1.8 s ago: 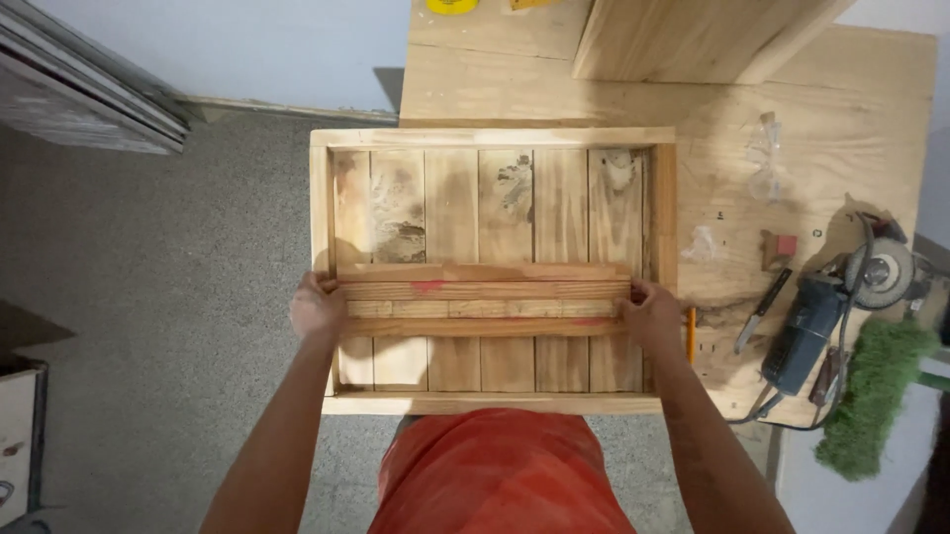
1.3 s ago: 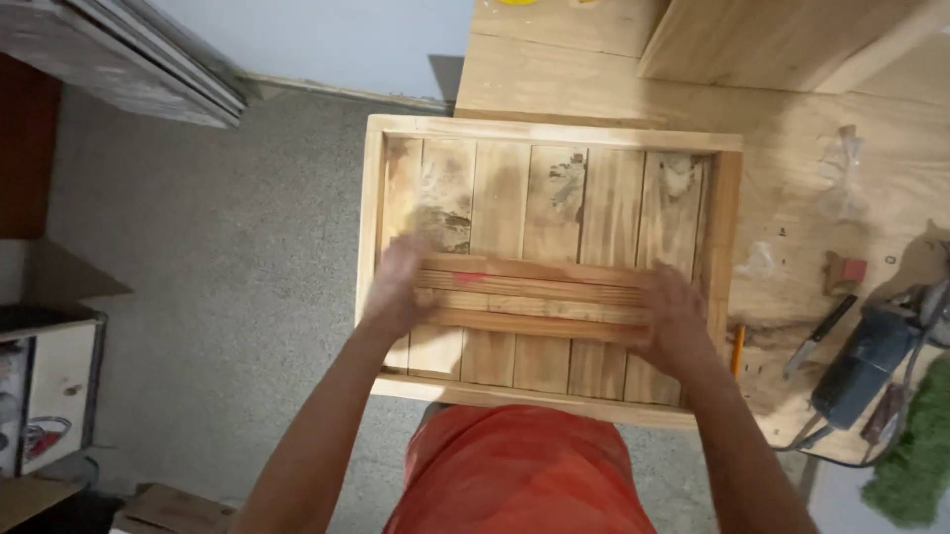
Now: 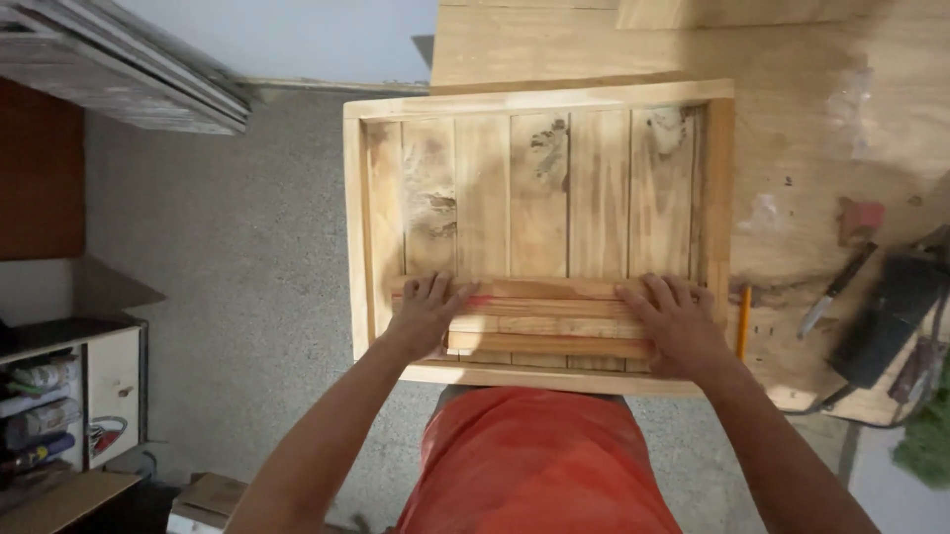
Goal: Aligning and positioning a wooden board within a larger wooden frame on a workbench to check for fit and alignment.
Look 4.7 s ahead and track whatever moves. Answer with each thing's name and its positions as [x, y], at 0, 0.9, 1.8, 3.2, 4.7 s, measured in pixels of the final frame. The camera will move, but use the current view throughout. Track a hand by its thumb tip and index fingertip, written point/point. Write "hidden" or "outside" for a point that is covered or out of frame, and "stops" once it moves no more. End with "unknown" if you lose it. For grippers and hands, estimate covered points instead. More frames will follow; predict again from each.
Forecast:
left hand: [445, 335]/[475, 287] [504, 313]/[491, 279] stops
right hand: [657, 359]/[622, 293] [599, 313]/[617, 273] stops

